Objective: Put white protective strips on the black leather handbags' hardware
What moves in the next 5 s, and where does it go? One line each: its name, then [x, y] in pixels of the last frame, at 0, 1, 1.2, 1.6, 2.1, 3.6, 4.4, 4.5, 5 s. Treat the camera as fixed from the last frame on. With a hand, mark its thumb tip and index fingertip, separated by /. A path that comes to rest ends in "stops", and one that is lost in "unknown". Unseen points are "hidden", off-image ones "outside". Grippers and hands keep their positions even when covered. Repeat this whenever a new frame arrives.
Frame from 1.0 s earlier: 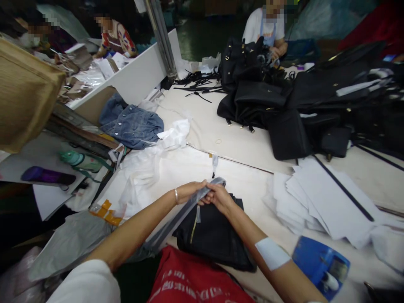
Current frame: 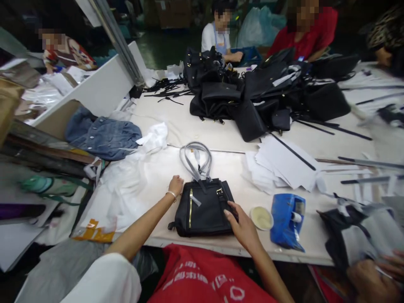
black leather handbag with wrapped handles: [206, 207] [212, 214] [209, 214] [211, 213] [209, 215] [181, 226] [189, 224] stops
white protective paper strip: hidden hidden hidden [265, 174] [263, 179] [170, 213] [165, 210] stops
left hand: [181, 182]/[180, 184] [189, 207]/[187, 212] [187, 212]/[186, 207] [188, 212]/[183, 213] [185, 209]/[181, 213] [163, 202]/[172, 197] [161, 200]/[168, 196] [159, 200]/[167, 196] [162, 201]/[165, 199]
right hand: [227, 213]/[227, 203] [277, 199]/[276, 194] [277, 189]/[279, 184] [269, 186]/[266, 183] [276, 191]/[272, 190] [169, 193]/[170, 190] [168, 200]/[170, 198] [166, 201]/[168, 198] [166, 202]/[168, 195]

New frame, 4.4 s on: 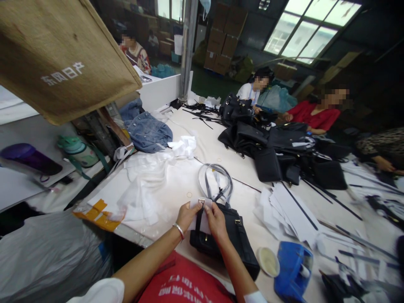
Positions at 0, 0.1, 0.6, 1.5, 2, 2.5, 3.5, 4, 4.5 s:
black leather handbag with wrapped handles: [224, 237] [224, 237] [223, 237] [223, 238] [224, 239] [221, 240] [242, 234] [246, 234] [239, 235]
white protective paper strip: [200, 216] [199, 216] [202, 214] [202, 217] [206, 217] [207, 219] [212, 206] [211, 209] [211, 213]
right hand: [207, 207]/[205, 206] [206, 208]/[204, 206] [206, 208]/[205, 203] [209, 206]/[208, 206] [209, 205]/[208, 205] [215, 211]/[210, 207] [215, 210]/[216, 208] [222, 218]/[221, 210] [216, 214]/[217, 211]

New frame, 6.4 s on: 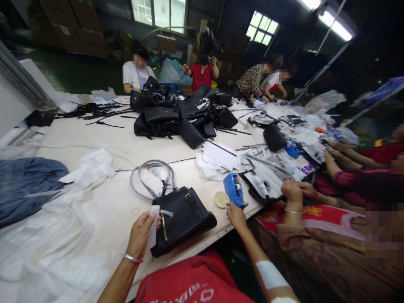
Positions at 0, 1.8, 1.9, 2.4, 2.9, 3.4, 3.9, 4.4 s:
black leather handbag with wrapped handles: [181, 219] [182, 219] [179, 215] [175, 220] [172, 219] [174, 217] stops
white protective paper strip: [153, 224] [153, 225] [152, 223] [148, 227] [144, 228] [144, 229] [147, 226] [148, 227]
left hand: [158, 214]/[157, 215] [155, 213]/[157, 215] [154, 212]/[156, 215] [152, 216]/[154, 218] [145, 218]/[150, 218] [141, 218]/[147, 215] [149, 216]/[144, 219] [143, 228]/[153, 225]
right hand: [228, 208]/[227, 207] [247, 214]/[248, 218] [242, 206]/[241, 207] [155, 216]/[150, 219] [152, 214]/[152, 203] [151, 214]/[156, 212] [148, 213]/[152, 217] [152, 210]/[155, 216]

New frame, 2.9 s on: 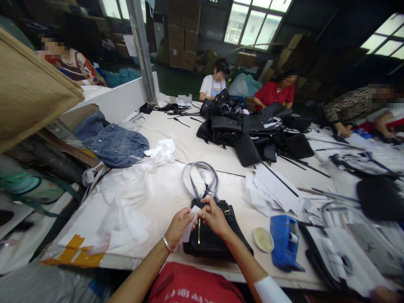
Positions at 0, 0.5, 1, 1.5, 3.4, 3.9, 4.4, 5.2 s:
black leather handbag with wrapped handles: [216, 229] [217, 228] [217, 229] [218, 231] hidden hidden [224, 234] [224, 231]
white protective paper strip: [191, 221] [190, 222] [194, 221] [193, 223] hidden hidden [197, 218] [198, 216]
left hand: [196, 214]/[197, 216] [193, 212]/[196, 211] [199, 214]/[193, 213] [191, 222]/[197, 223] unknown
right hand: [200, 212]/[202, 203] [198, 212]/[201, 212] stops

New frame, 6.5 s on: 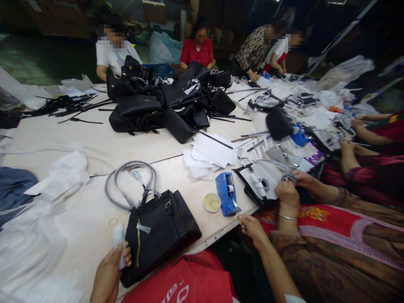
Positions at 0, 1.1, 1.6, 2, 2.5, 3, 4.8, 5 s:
black leather handbag with wrapped handles: [160, 233] [150, 234] [154, 227] [155, 228] [150, 235] [153, 234] [159, 226] [158, 228]
white protective paper strip: [119, 242] [117, 244] [111, 248] [111, 250] [109, 253] [117, 245] [124, 243] [124, 243]
left hand: [129, 244]/[128, 248] [121, 252]/[124, 249] [110, 247]/[117, 251] [112, 248]/[122, 247] [106, 251]/[119, 251] [119, 244]/[116, 253] [166, 199]/[171, 199] [165, 199]/[170, 200]
right hand: [238, 215]/[239, 220] [127, 245]/[117, 245] [116, 247]/[123, 233] [123, 245]/[125, 245] [159, 211]/[162, 207] [168, 215]/[166, 203] unknown

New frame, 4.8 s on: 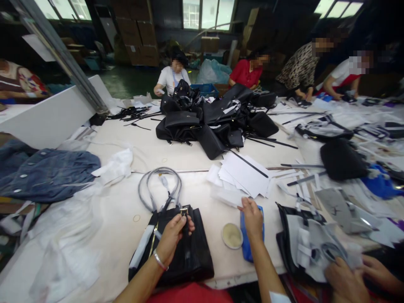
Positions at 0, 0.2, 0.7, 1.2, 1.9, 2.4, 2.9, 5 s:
black leather handbag with wrapped handles: [174, 246] [173, 248] [169, 254] [170, 253] [172, 250] [174, 251] [174, 252] [165, 256]
white protective paper strip: hidden [215, 202] [199, 215] [198, 219] [184, 224] [183, 225] [181, 227] [183, 230]
left hand: [187, 218]/[191, 219] [186, 218]/[190, 221] [182, 220]/[187, 217] [186, 222]/[193, 221] [183, 215]/[174, 198] [179, 215]/[183, 210] [177, 215]/[183, 211] [181, 216]/[186, 217]

